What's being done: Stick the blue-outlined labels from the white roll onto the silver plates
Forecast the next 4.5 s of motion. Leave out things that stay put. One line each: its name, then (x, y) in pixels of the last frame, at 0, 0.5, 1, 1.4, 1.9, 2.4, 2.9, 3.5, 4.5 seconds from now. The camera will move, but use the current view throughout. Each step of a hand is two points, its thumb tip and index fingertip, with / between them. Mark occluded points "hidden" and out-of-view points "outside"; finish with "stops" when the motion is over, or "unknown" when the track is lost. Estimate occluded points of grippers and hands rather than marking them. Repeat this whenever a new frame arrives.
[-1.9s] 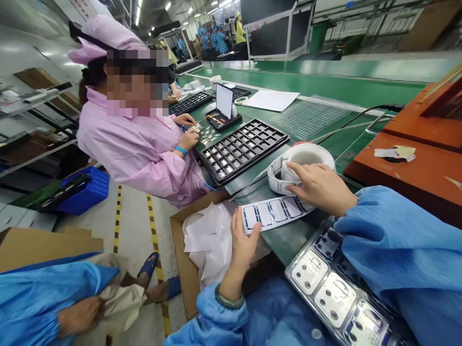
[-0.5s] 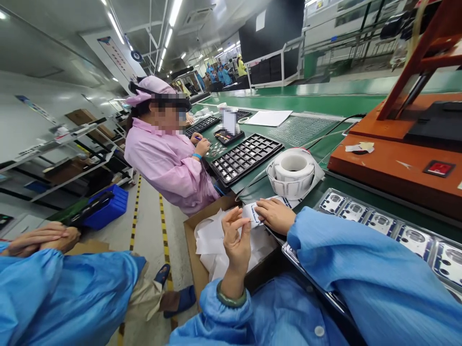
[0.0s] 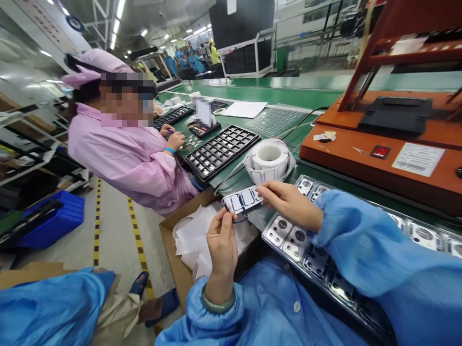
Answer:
blue-outlined label: (240, 213) (285, 227) (289, 230) (286, 235) (285, 230) (291, 230) (297, 241) stops
left hand: (229, 215)/(227, 209) (273, 228)/(274, 220) (269, 232)/(275, 232) (274, 238)/(275, 241) (274, 233)/(276, 238) (279, 235)/(281, 239) (285, 237)/(287, 239) stops
right hand: (258, 190)/(254, 196) (289, 235)/(295, 240) (292, 242)/(303, 252) (301, 234)/(297, 246) (305, 233)/(299, 225) (299, 238)/(303, 245) (303, 248)/(304, 258) (302, 250)/(301, 259) (300, 250)/(300, 258)

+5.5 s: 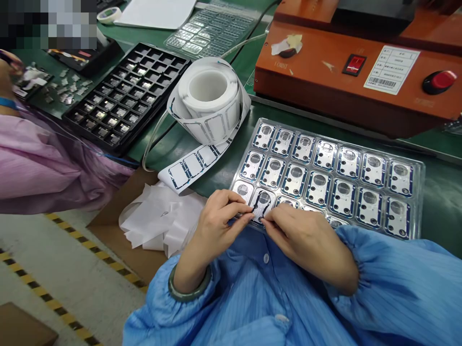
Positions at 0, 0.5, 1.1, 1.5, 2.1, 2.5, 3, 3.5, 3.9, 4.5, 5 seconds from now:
blue-outlined label: (262, 207) (261, 205) (266, 204) (266, 203) (263, 201) (266, 197) (270, 196) (269, 195) (267, 197) (265, 199) (261, 203)
silver plate with holes: (262, 206) (262, 206) (265, 203) (265, 202) (262, 200) (265, 196) (268, 195) (267, 194) (265, 195) (264, 198) (261, 203)
left hand: (250, 214)/(252, 211) (250, 213)/(250, 215) (248, 218)/(254, 212) (245, 219)/(248, 215) (257, 224)/(242, 211) (262, 229)/(254, 211) (246, 221)/(256, 222) (219, 232)/(180, 263) (241, 217)/(250, 198) (249, 217)/(250, 205) (247, 219)/(247, 210)
right hand: (268, 219)/(272, 228) (266, 221)/(272, 230) (272, 223)/(273, 226) (276, 226)/(277, 230) (282, 225)/(276, 229) (281, 220)/(280, 217) (283, 221)/(286, 221) (283, 222)/(288, 224) (280, 218)/(280, 219) (279, 220)/(280, 224) (278, 225)/(281, 230)

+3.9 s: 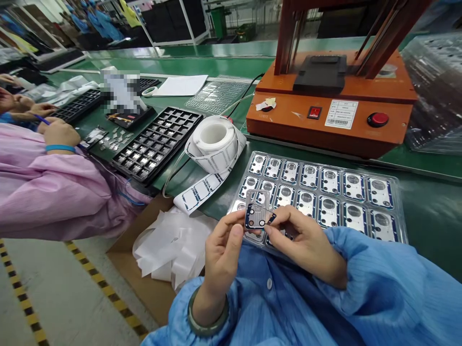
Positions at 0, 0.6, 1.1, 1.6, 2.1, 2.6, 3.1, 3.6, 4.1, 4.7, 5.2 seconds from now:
blue-outlined label: (257, 211) (256, 213) (253, 217) (250, 223) (248, 230) (245, 237) (245, 235) (246, 236) (248, 238) (267, 251) (269, 252)
silver plate with holes: (257, 210) (256, 213) (253, 217) (250, 223) (248, 230) (245, 237) (246, 235) (246, 236) (249, 239) (267, 252) (269, 253)
left hand: (237, 228)/(245, 213) (244, 228)/(245, 219) (242, 230)/(242, 222) (240, 229)/(242, 227) (235, 230)/(241, 232) (229, 231)/(238, 234) (229, 228)/(236, 232) (231, 226)/(238, 232) (234, 227)/(241, 236) (255, 232)/(257, 247) (258, 237)/(261, 249)
right hand: (269, 229)/(269, 229) (268, 230)/(268, 233) (267, 235)/(268, 238) (265, 241)/(266, 246) (263, 247)/(265, 251) (264, 251)/(266, 256) (261, 255)/(263, 253) (284, 258)/(262, 231) (259, 246)/(268, 255) (269, 229)/(284, 243) (261, 232)/(274, 243)

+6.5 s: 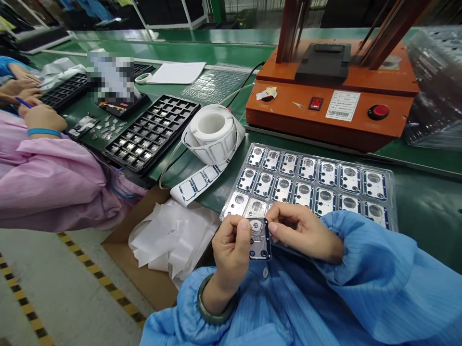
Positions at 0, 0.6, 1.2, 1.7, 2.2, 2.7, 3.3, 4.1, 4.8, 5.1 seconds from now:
blue-outlined label: (258, 238) (258, 231) (251, 223) (248, 219) (236, 211) (253, 214) (252, 217) stops
silver plate with holes: (258, 238) (259, 231) (251, 223) (249, 218) (238, 211) (253, 213) (236, 221) stops
left hand: (244, 221)/(248, 236) (241, 217)/(247, 229) (233, 214)/(239, 222) (230, 212)/(237, 218) (225, 203)/(231, 210) (248, 205)/(243, 199) (188, 194)/(169, 192) (178, 197)/(172, 189) (184, 195)/(181, 192) (183, 196)/(185, 190)
right hand: (265, 231)/(271, 232) (266, 234)/(271, 230) (265, 240)/(258, 226) (263, 242)/(251, 218) (267, 226)/(257, 205) (268, 210)/(262, 210) (263, 213)/(258, 215) (258, 222)/(252, 222) (195, 188)/(195, 187) (197, 188)/(195, 187)

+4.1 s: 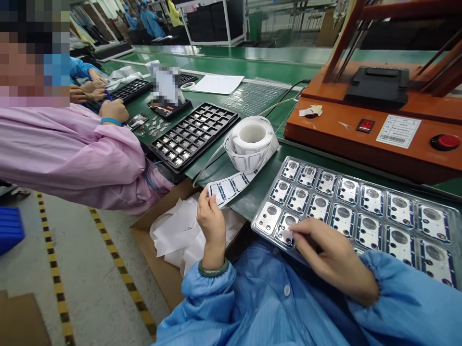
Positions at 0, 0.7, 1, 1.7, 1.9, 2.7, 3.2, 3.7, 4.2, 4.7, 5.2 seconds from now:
blue-outlined label: (217, 194) (221, 194) (223, 194) (227, 207) (241, 212) (283, 220) (271, 218) (269, 215) stops
left hand: (212, 196)/(207, 188) (216, 195)/(213, 191) (216, 196)/(217, 191) (213, 207)/(212, 203) (225, 210)/(226, 205) (244, 214)/(246, 209) (259, 218)/(257, 227) (260, 216)/(259, 222) stops
right hand: (297, 236)/(290, 234) (229, 190)/(226, 190) (230, 190)/(226, 189) (237, 185)/(234, 185) (259, 209)/(258, 207) (289, 226)/(294, 235) (280, 229)/(281, 240) (272, 227)/(271, 234) stops

